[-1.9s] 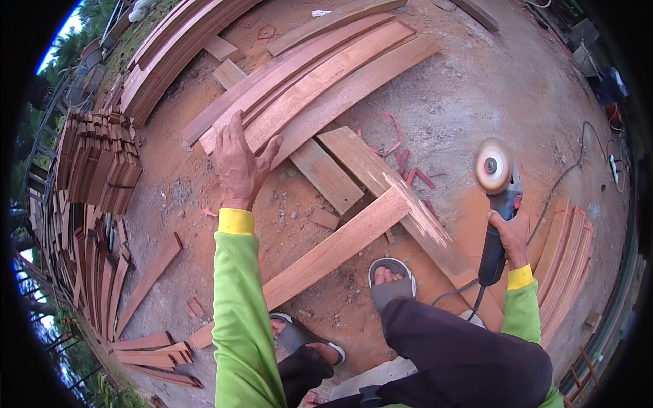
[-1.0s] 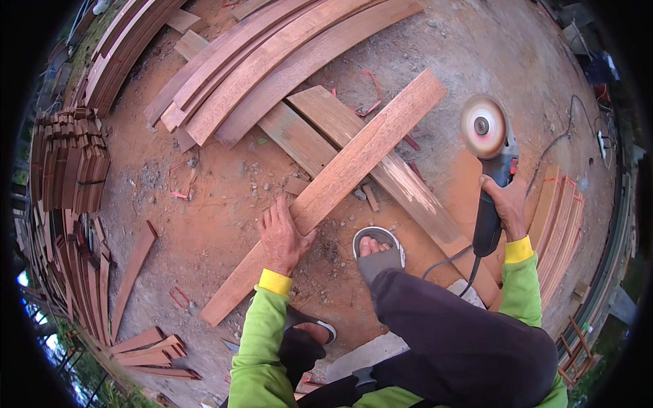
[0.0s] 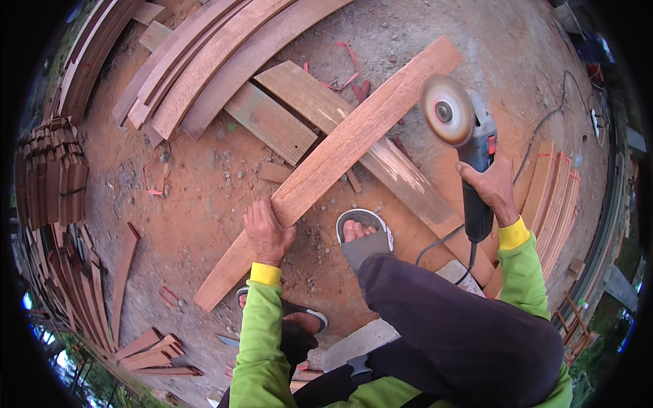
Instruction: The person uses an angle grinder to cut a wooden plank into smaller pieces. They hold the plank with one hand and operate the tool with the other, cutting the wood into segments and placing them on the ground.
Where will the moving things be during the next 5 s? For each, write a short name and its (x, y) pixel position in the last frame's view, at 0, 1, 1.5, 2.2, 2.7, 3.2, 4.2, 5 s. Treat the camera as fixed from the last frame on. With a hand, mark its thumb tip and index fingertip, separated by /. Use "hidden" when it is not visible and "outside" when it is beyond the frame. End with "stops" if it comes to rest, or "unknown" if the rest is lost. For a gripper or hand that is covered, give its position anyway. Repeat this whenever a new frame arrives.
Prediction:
angle grinder: (473, 151) (458, 151) (454, 152) (455, 161) stops
light reddish wooden plank: (276, 212) (276, 226) (281, 221) (294, 209) stops
left hand: (286, 224)/(268, 196) (298, 226)/(278, 201) (326, 203)/(297, 173) (330, 202)/(308, 167) stops
right hand: (462, 163)/(475, 146) (450, 175)/(461, 149) (448, 178)/(459, 147) (449, 182)/(465, 161) (448, 184)/(463, 161) (450, 185)/(459, 152) (448, 183)/(461, 157) (447, 183)/(461, 158)

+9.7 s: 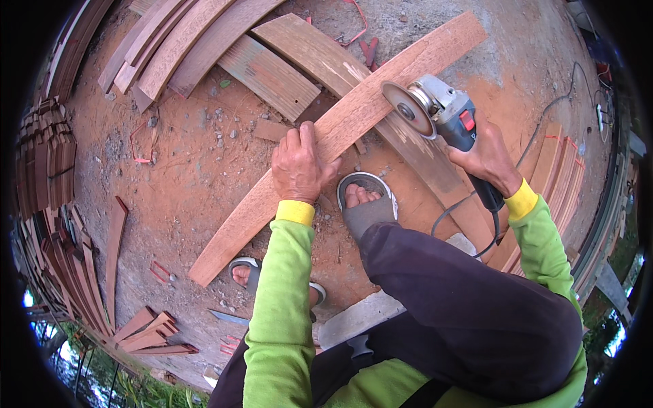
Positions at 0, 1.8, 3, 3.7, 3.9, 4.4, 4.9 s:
right hand: (453, 147)/(468, 119) (450, 142)/(466, 116) (446, 139)/(464, 116) (448, 137)/(458, 108) (445, 136)/(461, 112) unknown

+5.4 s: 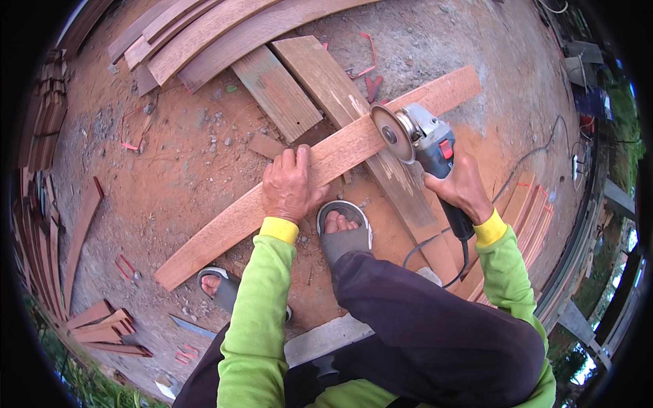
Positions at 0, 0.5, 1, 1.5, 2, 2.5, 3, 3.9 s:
angle grinder: (434, 149) (434, 147) (434, 146) (433, 145) (432, 143) (431, 141) (432, 143) (454, 139)
right hand: (429, 173)/(442, 146) (427, 171)/(442, 148) (429, 171)/(440, 143) (429, 170)/(439, 143) (427, 168)/(440, 141) (426, 165)/(439, 141) (427, 168)/(443, 145) (443, 164)/(462, 149)

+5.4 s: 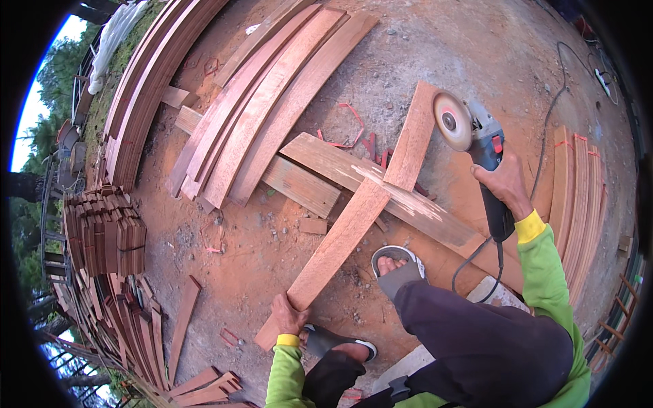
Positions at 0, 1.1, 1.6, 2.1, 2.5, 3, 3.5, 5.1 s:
angle grinder: (486, 151) (493, 151) (498, 149) (494, 154) (483, 156) (458, 154) (429, 130) (447, 131)
light reddish wooden plank: (326, 260) (247, 117) (242, 130) stops
short wooden offcut: (412, 137) (412, 137) (412, 137) (384, 149) (291, 240) (256, 367) (320, 393) hidden
left hand: (306, 308)/(286, 292) (247, 152)/(205, 136) (415, 182)/(386, 153) (373, 198)/(352, 172) (284, 290)/(258, 269) (287, 389)/(265, 387) (357, 398)/(339, 404) (216, 336)/(201, 327)
right hand: (476, 166)/(489, 149) (482, 170)/(494, 155) (488, 165)/(501, 151) (482, 169)/(493, 164) (473, 170)/(484, 156) (449, 171)/(459, 148) (420, 159)/(429, 130) (437, 153)/(445, 123)

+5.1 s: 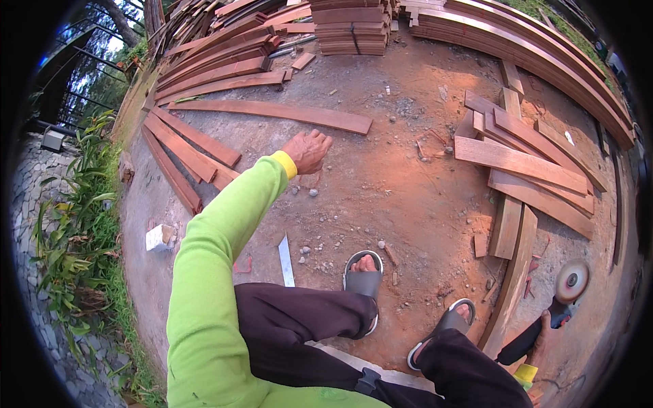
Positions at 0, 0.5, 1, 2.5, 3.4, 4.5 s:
angle grinder: (556, 311) (562, 328) (548, 333) (537, 356) (532, 346) (529, 349)
long dark reddish wooden plank: (273, 109) (274, 114) (258, 129) (412, 212) (469, 247) (452, 245)
left hand: (317, 162)/(322, 143) (347, 131)/(351, 115) (323, 163)/(335, 139) (364, 202)/(369, 178) (426, 251)/(436, 225) (424, 251)/(435, 230)
right hand: (547, 311)/(556, 308) (552, 326)/(566, 327) (541, 330)/(553, 330) (532, 352)/(536, 355) (524, 344)/(531, 348) (522, 345)/(529, 349)

